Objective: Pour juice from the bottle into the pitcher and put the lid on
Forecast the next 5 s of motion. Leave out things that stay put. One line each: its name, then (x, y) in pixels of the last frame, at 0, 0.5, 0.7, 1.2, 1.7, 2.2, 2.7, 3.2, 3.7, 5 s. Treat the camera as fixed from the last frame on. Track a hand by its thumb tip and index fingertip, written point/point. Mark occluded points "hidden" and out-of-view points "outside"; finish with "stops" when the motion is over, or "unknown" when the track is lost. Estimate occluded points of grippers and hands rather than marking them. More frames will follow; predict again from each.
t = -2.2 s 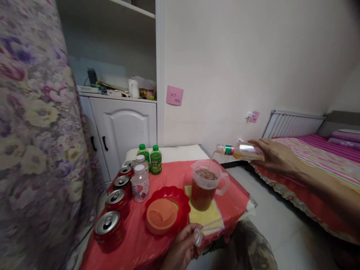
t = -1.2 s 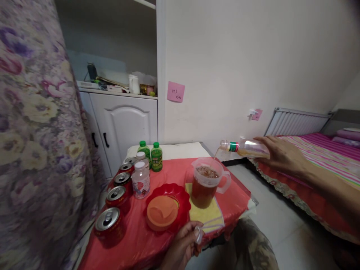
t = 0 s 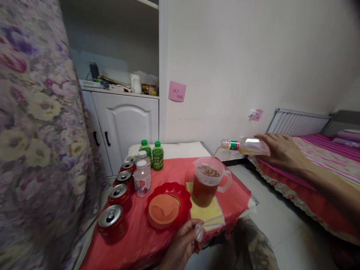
clear juice bottle with green neck label: (246, 146) (247, 146) (247, 146) (248, 144) (249, 144) (248, 145) (246, 144) (246, 145) (245, 145) (234, 144)
right hand: (255, 153)/(254, 139) (256, 153)/(255, 138) (256, 153)/(255, 138) (257, 152)/(255, 137) (259, 151)/(256, 136) (258, 151)/(255, 136) (257, 151)/(254, 135) (257, 149)/(254, 135) (256, 149)/(252, 134) (250, 140)/(238, 131)

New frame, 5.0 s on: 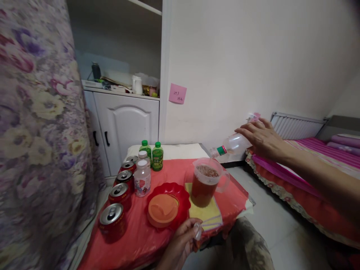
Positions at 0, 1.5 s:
clear juice bottle with green neck label: (232, 146) (229, 156)
right hand: (248, 142)/(236, 133) (242, 146)/(227, 143)

